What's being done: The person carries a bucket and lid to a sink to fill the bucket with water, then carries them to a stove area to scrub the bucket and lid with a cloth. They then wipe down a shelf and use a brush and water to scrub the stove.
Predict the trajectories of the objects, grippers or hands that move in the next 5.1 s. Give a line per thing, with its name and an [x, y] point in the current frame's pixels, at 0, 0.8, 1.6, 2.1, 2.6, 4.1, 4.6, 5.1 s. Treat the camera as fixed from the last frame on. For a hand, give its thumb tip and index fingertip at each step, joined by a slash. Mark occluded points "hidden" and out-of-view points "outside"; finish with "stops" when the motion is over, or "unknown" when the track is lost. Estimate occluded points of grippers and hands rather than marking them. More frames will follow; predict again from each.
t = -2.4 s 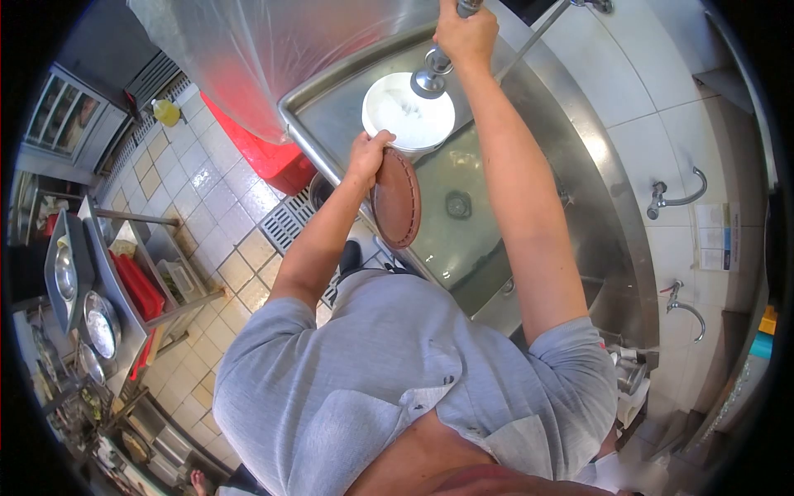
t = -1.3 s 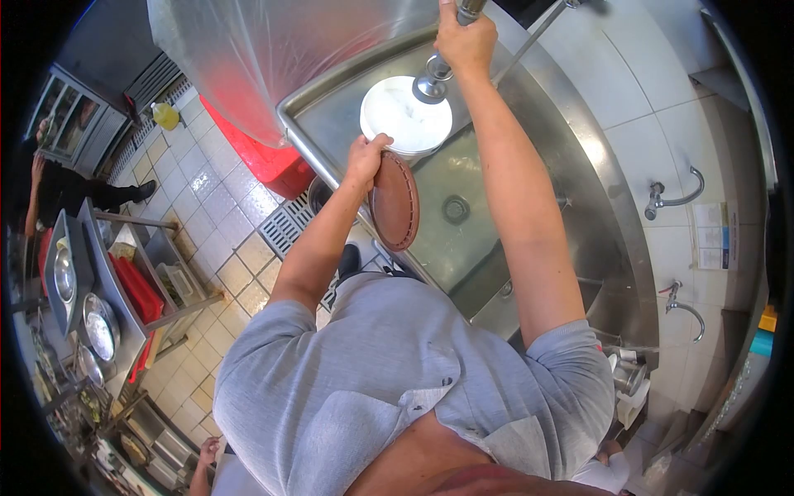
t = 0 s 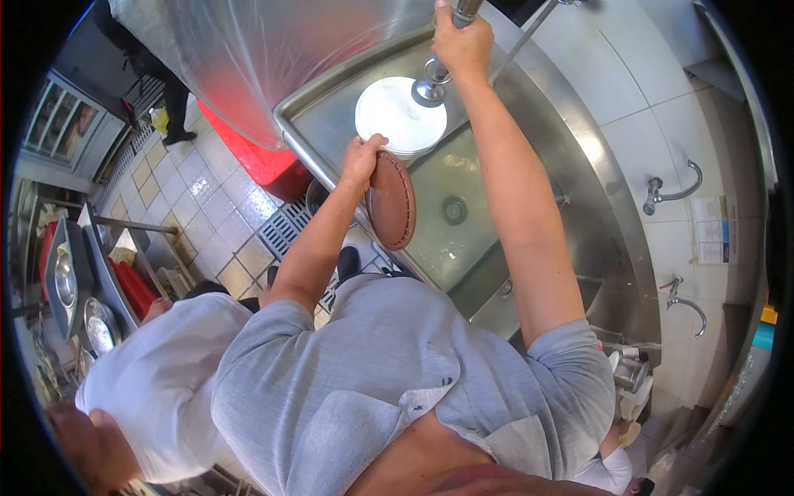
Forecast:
metal spray nozzle on hose: [432, 81] [439, 81] [438, 78] [426, 88] [433, 76] [431, 68] [452, 77] [458, 77]
right hand: [442, 1]/[445, 24] [445, 2]/[448, 25] [432, 5]/[445, 18] [416, 36]/[458, 31] [426, 31]/[490, 26] [425, 18]/[459, 35] [432, 20]/[467, 28] [427, 22]/[463, 36]

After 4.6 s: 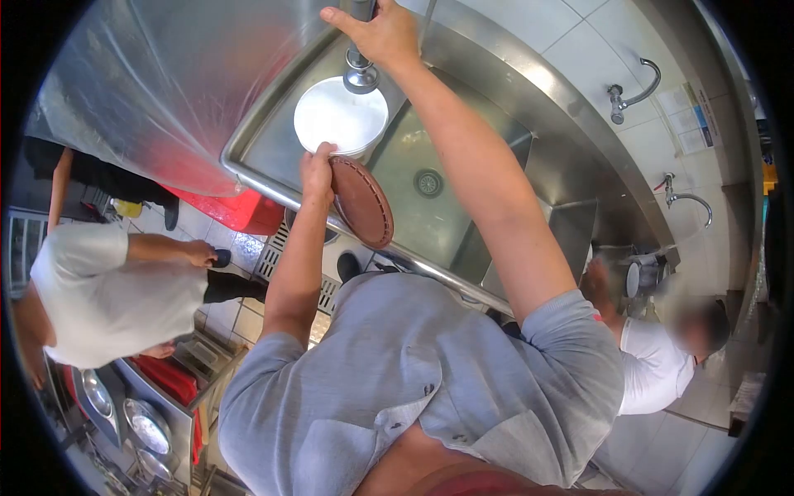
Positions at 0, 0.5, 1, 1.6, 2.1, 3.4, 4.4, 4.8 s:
white plastic bucket: [340, 119] [341, 118] [340, 118] [338, 116] [398, 119] [586, 126] [586, 114] [582, 108]
brown round lid: [361, 202] [363, 201] [362, 202] [350, 192] [350, 228] [559, 141] [558, 128] [552, 123]
metal spray nozzle on hose: [360, 67] [365, 64] [365, 60] [359, 49] [330, 51] [617, 159] stops
left hand: [332, 145]/[331, 143] [331, 145]/[331, 144] [332, 145]/[333, 144] [327, 143]/[335, 143] [356, 159]/[364, 166] [568, 115]/[573, 125] [568, 97]/[572, 110] [564, 91]/[566, 105]
right hand: [327, 15]/[367, 9] [324, 19]/[368, 18] [330, 12]/[367, 4] [319, 22]/[370, 2] [293, 31]/[333, 11] [616, 114]/[622, 119] [616, 122]/[625, 118] [618, 115]/[618, 123]

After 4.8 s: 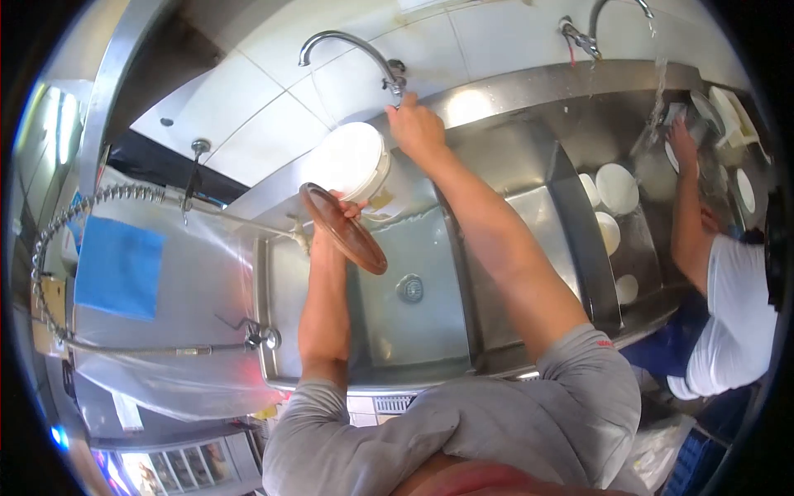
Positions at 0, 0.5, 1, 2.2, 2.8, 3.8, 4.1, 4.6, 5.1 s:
white plastic bucket: [356, 167] [375, 200] [405, 234] [401, 413] [331, 489] outside hidden hidden hidden
brown round lid: [344, 228] [347, 278] [341, 283] [376, 305] [351, 456] outside outside hidden hidden
chrome gooseneck faucet: [377, 57] [364, 47] [364, 47] [364, 47] hidden hidden hidden hidden hidden
left hand: [319, 194]/[336, 197] [310, 238]/[342, 236] [369, 242]/[384, 258] [412, 366]/[411, 365] [346, 487]/[354, 491] outside unknown
right hand: [388, 111]/[412, 104] [465, 244]/[469, 242] [515, 338]/[516, 333] [383, 447]/[399, 448] [307, 487]/[312, 487] outside unknown

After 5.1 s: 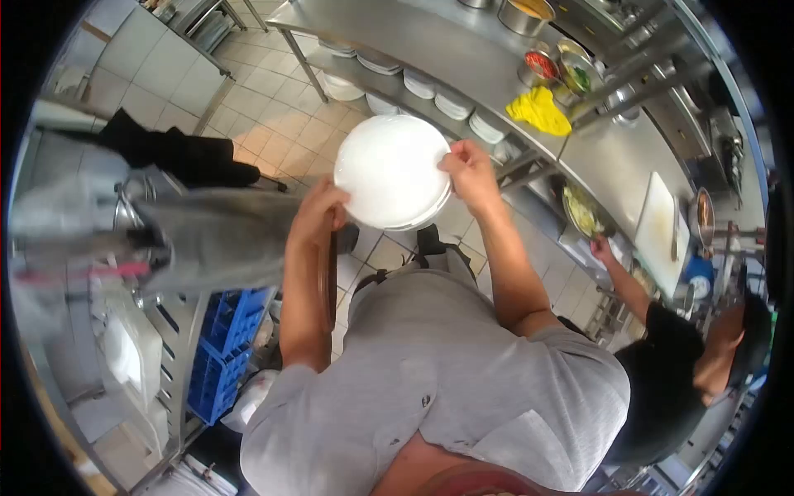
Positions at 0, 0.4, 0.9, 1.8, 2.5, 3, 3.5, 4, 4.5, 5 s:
white plastic bucket: [393, 172] [329, 69] [277, 16] outside outside outside outside outside [448, 19] [454, 25]
brown round lid: [333, 273] [278, 117] [230, 46] [196, 4] outside outside outside outside outside outside
left hand: [345, 191]/[348, 185] [281, 72]/[286, 66] [241, 19]/[246, 19] outside outside outside outside outside outside outside
right hand: [441, 159]/[446, 158] [355, 46]/[364, 44] outside outside outside outside outside outside [445, 15]/[447, 19] [454, 22]/[456, 25]

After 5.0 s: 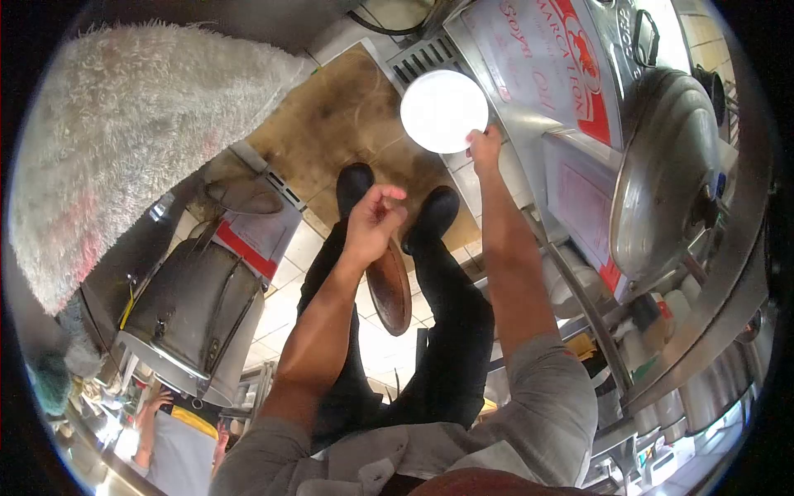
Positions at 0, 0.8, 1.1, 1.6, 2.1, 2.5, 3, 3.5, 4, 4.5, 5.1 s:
white plastic bucket: [444, 112] [428, 102] [398, 98] stops
brown round lid: [388, 283] [390, 287] [390, 286] [391, 275] [498, 492] hidden [410, 365] [447, 331] outside [389, 471] [403, 484]
left hand: [401, 211]/[400, 197] [413, 221]/[413, 204] [416, 219]/[412, 202] [385, 204]/[378, 184] unknown
right hand: [471, 135]/[474, 130] [453, 128]/[454, 118] [421, 123]/[426, 113] [431, 180]/[436, 170] [503, 292]/[502, 276] unknown

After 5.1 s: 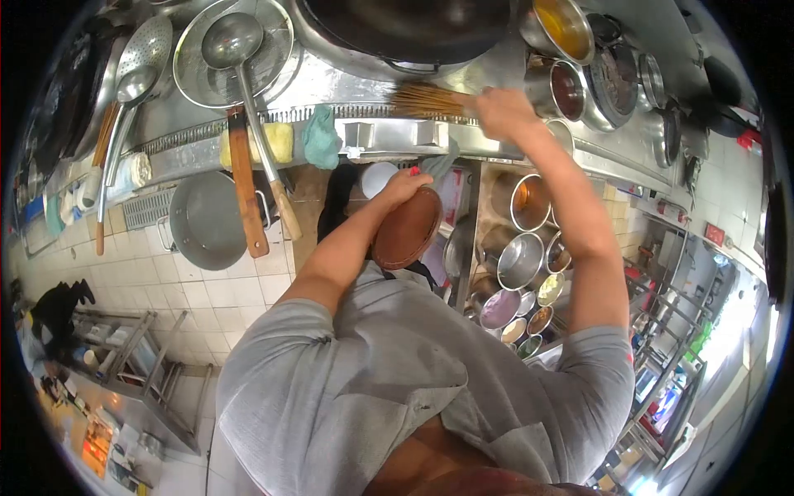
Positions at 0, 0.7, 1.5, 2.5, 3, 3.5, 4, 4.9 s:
brown round lid: [407, 228] [433, 214] [404, 215] [361, 219] [342, 224] [325, 215] [294, 218] [316, 264]
bamboo wok brush: [437, 102] [505, 94] [505, 105] stops
red, blue and white cloth: [433, 165] [424, 165] [392, 168] [365, 158] [352, 168] [335, 177] [324, 174] [358, 222]
rectangular steel stand: [392, 136] [392, 136] [386, 136] [440, 137] stops
teal cloth: [321, 138] [321, 138] [321, 138] [321, 138] [321, 138] [342, 131] [491, 188] [490, 199]
yellow cloth: [267, 143] [267, 143] [267, 143] [267, 143] [267, 143] [267, 143] [267, 143] [328, 164]
left hand: [430, 178]/[426, 184] [424, 170]/[418, 176] [386, 174]/[376, 176] [329, 182]/[328, 184] [295, 175]/[300, 171] [276, 156]/[291, 161] [275, 159]/[292, 166] [334, 184]/[343, 201]
right hand: [487, 117]/[462, 98] [496, 135]/[520, 115] [430, 144]/[417, 124] [488, 147]/[476, 131] [345, 142]/[351, 103] [341, 153]/[344, 114] [482, 212]/[498, 187] [418, 196]/[423, 177]

